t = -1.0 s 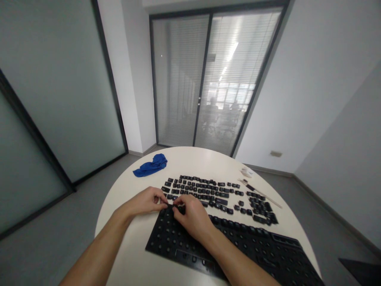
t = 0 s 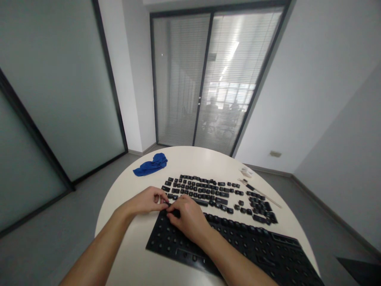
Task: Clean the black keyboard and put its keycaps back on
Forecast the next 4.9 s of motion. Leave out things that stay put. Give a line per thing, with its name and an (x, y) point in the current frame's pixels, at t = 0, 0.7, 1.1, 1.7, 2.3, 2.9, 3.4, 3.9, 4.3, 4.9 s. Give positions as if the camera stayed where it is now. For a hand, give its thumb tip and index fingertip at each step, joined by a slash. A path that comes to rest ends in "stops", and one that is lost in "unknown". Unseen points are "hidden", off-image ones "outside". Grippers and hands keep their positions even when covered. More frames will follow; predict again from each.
black keycap: (182, 176) (182, 176) (182, 176) (182, 174) (178, 171) (172, 208) stops
right hand: (171, 216)/(167, 213) (171, 216)/(168, 209) (178, 200)/(175, 199) (184, 174)/(181, 174) (179, 172)/(177, 171) (173, 214)/(172, 210) (174, 218)/(170, 212) (174, 219)/(171, 217) (176, 218)/(173, 205) (177, 219)/(173, 215)

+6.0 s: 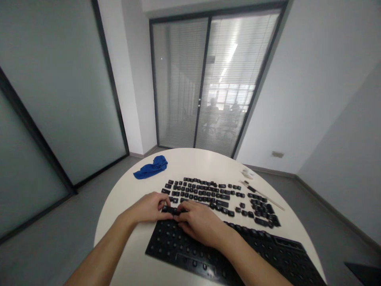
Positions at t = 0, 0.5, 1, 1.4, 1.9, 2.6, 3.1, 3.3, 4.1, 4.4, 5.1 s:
black keycap: (186, 180) (186, 180) (183, 177) (179, 179) (177, 214) stops
right hand: (181, 224)/(176, 224) (189, 178)/(186, 179) (182, 176)/(182, 173) (179, 179)/(177, 179) (183, 222)/(174, 216) (182, 222)/(177, 224) (184, 227)/(178, 227) (184, 226)/(178, 225) (187, 224)/(181, 224) (190, 198)/(187, 199) (189, 178)/(188, 177)

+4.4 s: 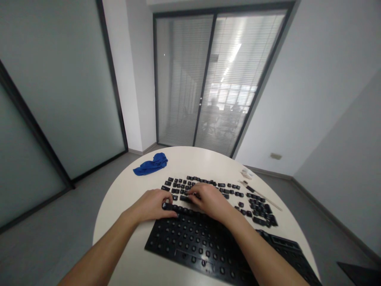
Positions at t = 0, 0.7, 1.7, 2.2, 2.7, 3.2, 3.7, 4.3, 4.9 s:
black keycap: (189, 178) (189, 176) (183, 210) (183, 213) stops
right hand: (190, 196)/(187, 196) (189, 176)/(188, 175) (187, 210)/(181, 210) (187, 224)/(178, 222) (187, 221)/(181, 219) (189, 222)/(183, 219) (189, 221)/(182, 217) (188, 221)/(184, 216) (188, 226)/(185, 223)

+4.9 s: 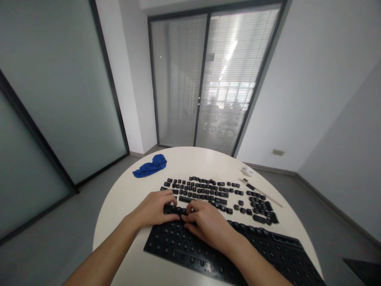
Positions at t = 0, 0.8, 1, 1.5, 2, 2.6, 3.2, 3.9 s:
black keycap: (191, 179) (191, 179) (191, 179) (191, 179) (190, 177) (186, 169) (188, 213) (188, 215)
left hand: (176, 217)/(175, 208) (178, 222)/(181, 209) (179, 221)/(182, 210) stops
right hand: (186, 226)/(183, 224) (188, 226)/(185, 227) (188, 226)/(183, 225) (197, 180)/(194, 180) (193, 179)/(191, 176) (186, 171)/(184, 169) (193, 219)/(187, 216) (190, 224)/(187, 222)

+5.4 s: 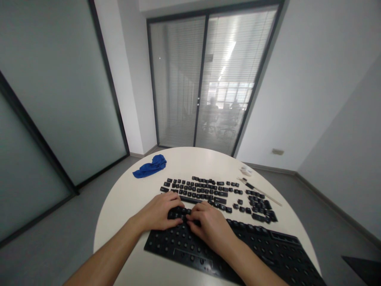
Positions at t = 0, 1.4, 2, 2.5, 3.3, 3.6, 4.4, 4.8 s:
black keycap: (194, 178) (194, 178) (191, 176) (187, 191) (192, 215) stops
right hand: (190, 221)/(187, 223) (198, 178)/(195, 177) (189, 175)/(190, 172) (188, 195)/(183, 191) (195, 223)/(191, 220) (195, 226)/(191, 221) (193, 225)/(194, 222) (197, 222)/(193, 217)

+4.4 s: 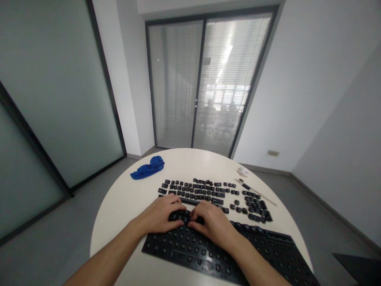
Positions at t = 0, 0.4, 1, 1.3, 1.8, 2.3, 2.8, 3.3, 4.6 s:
black keycap: (195, 180) (195, 180) (195, 180) (195, 180) (195, 180) (195, 180) (195, 180) (195, 180) (197, 222)
left hand: (181, 223)/(186, 213) (182, 223)/(187, 212) (181, 224)/(187, 213) (181, 223)/(187, 212) (186, 226)/(190, 215) (188, 226)/(193, 214) (188, 226)/(193, 214) (189, 225)/(195, 214) (191, 228)/(191, 215)
right hand: (191, 226)/(192, 223) (195, 223)/(191, 218) (192, 228)/(189, 225) (194, 226)/(190, 227) (197, 227)/(194, 229) (199, 231)/(194, 232) (198, 222)/(192, 222) (199, 177)/(198, 176) (201, 228)/(197, 224)

